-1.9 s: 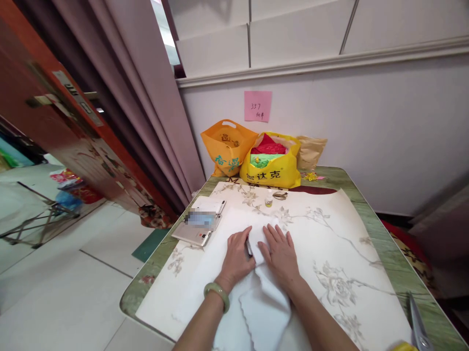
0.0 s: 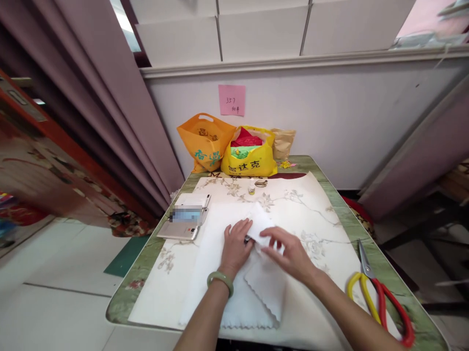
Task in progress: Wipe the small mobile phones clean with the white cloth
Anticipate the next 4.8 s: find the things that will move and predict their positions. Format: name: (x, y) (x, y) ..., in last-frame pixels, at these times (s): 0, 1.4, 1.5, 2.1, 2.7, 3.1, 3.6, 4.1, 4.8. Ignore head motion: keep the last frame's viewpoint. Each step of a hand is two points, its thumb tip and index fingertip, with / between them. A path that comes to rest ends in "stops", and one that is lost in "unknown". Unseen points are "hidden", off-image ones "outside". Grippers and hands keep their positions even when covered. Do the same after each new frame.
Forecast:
small silver keypad phone: (248, 239) (241, 239) (250, 228) (248, 230) (240, 238) (240, 237) (245, 233) (242, 238) (247, 233)
white cloth with zigzag edge: (240, 273) (247, 267) (251, 266) (251, 268) (250, 270) (250, 270) (252, 267) (251, 274) (249, 270)
left hand: (250, 242)/(254, 224) (247, 237)/(233, 214) (248, 237)/(232, 215) (247, 236)/(234, 215) (246, 236)/(234, 216) (246, 236)/(235, 215) (249, 237)/(236, 215) (251, 244)/(240, 216) (237, 223)/(233, 210)
right hand: (263, 248)/(258, 237) (252, 227)/(249, 213) (257, 222)/(257, 209) (256, 225)/(253, 211) (251, 230)/(244, 219) (245, 240)/(241, 223) (266, 218)/(261, 211) (253, 233)/(247, 226) (260, 222)/(258, 214)

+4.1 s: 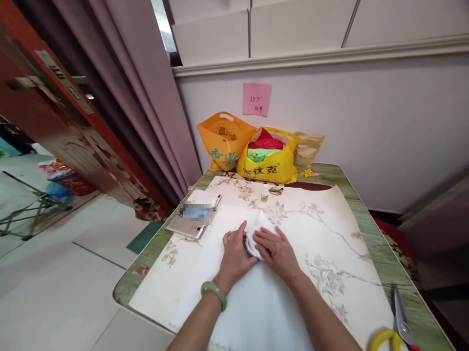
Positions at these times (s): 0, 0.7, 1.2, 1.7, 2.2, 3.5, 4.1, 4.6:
small silver keypad phone: (247, 247) (253, 242) (255, 242) (253, 246) (254, 249) (237, 250) (239, 256) (239, 256)
white cloth with zigzag edge: (251, 290) (250, 283) (251, 287) (250, 288) (251, 285) (241, 295) (243, 294) (245, 293)
left hand: (255, 255)/(247, 223) (244, 229)/(242, 215) (254, 252)/(251, 238) (255, 254)/(249, 236) (254, 258)/(250, 234) (244, 262)/(236, 236) (244, 262)/(236, 237) (241, 262)/(237, 237)
right hand: (260, 244)/(253, 235) (269, 233)/(268, 223) (273, 232)/(271, 230) (260, 244)/(254, 238) (277, 234)/(272, 226) (248, 257)/(241, 244) (251, 258)/(241, 244) (248, 260)/(238, 245)

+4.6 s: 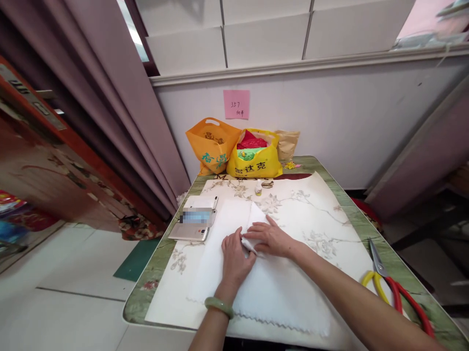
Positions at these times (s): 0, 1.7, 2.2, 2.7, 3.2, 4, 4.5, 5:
small silver keypad phone: (247, 248) (256, 233) (253, 236) (242, 221) (266, 231) (256, 218) (255, 215) (276, 236)
white cloth with zigzag edge: (260, 276) (262, 273) (261, 273) (258, 269) (269, 271) (268, 271) (270, 267) (271, 271)
left hand: (250, 251)/(243, 230) (249, 243)/(250, 243) (251, 245)/(252, 237) (249, 225)/(245, 222) (270, 227)/(274, 225) (266, 214)/(260, 212) (249, 204)/(251, 203) (281, 232)/(276, 232)
right hand: (256, 248)/(245, 236) (275, 215)/(267, 212) (267, 221)/(262, 212) (283, 214)/(276, 212) (278, 214)/(269, 209) (272, 216)/(265, 212) (274, 215)/(270, 220) (282, 211)/(280, 207)

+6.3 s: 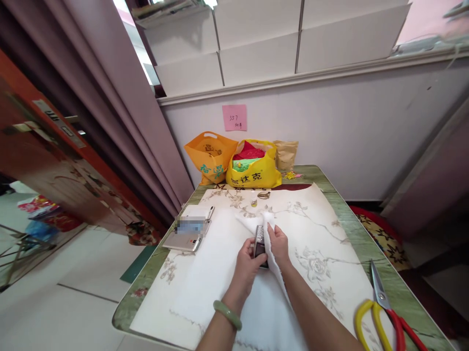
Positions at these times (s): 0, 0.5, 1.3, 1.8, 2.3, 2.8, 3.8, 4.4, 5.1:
small silver keypad phone: (260, 245) (252, 246) (242, 239) (243, 248) (244, 258) (254, 252) (264, 233) (259, 231) (258, 225)
white cloth with zigzag edge: (256, 288) (255, 286) (247, 287) (242, 288) (242, 286) (248, 282) (253, 272) (248, 270) (252, 272)
left hand: (269, 252)/(263, 242) (258, 245)/(254, 243) (233, 231)/(241, 230) (231, 229)/(247, 232) (248, 237)/(255, 236) (254, 235)/(260, 237) (266, 230)/(265, 240) (259, 224)/(258, 231) (254, 225)/(252, 231)
right hand: (268, 223)/(266, 229) (258, 229)/(260, 225) unknown

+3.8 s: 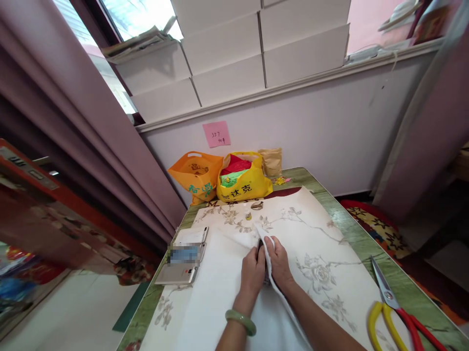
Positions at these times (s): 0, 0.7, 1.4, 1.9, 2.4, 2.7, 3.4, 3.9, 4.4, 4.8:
small silver keypad phone: (262, 251) (257, 249) (254, 243) (260, 264) (261, 254) (261, 256) (263, 260) (258, 269) (253, 277) (239, 252)
white cloth with zigzag edge: (256, 297) (251, 296) (256, 297) (260, 315) (258, 304) (261, 307) (259, 308) (255, 305) (254, 301) (251, 298)
left hand: (263, 247)/(264, 257) (255, 241)/(256, 248) (250, 244)/(250, 250) (264, 268)/(263, 268) (266, 259)/(263, 254) (259, 249)/(261, 258) (262, 249)/(263, 260) (254, 251)/(257, 252) (252, 255)/(254, 254) (234, 250)/(239, 248)
right hand: (267, 238)/(266, 246) (266, 239)/(263, 246) (268, 236)/(266, 244) (277, 233)/(268, 236) (275, 238)/(266, 245) (266, 236)/(263, 241) (277, 231)/(266, 240) (261, 243)/(259, 232) (258, 240)/(254, 243) (266, 237)/(258, 242)

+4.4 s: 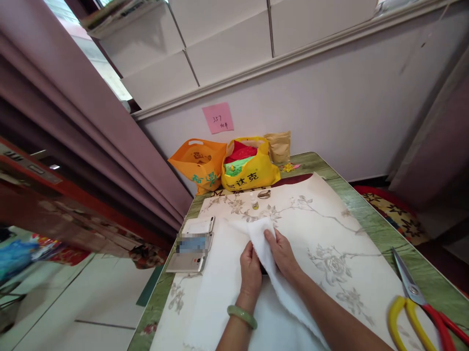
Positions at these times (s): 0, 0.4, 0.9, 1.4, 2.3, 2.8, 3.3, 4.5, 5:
small silver keypad phone: (262, 268) (246, 243) (260, 270) (262, 268) (242, 245) (268, 255) (259, 256) (259, 253) (251, 256)
left hand: (260, 246)/(263, 245) (241, 242)/(246, 238) (257, 250)/(260, 248) (259, 246)/(264, 241) (235, 242)/(243, 237) (265, 246)/(269, 247) (252, 241)/(259, 243) (252, 244)/(255, 236) (247, 243)/(250, 235)
right hand: (266, 231)/(262, 234) (275, 228)/(266, 233) (264, 235)/(276, 220) (268, 232)/(269, 234) (261, 242)/(269, 252) (273, 230)/(272, 239) (267, 232)/(268, 242) (275, 229)/(268, 226) (257, 248)/(257, 226)

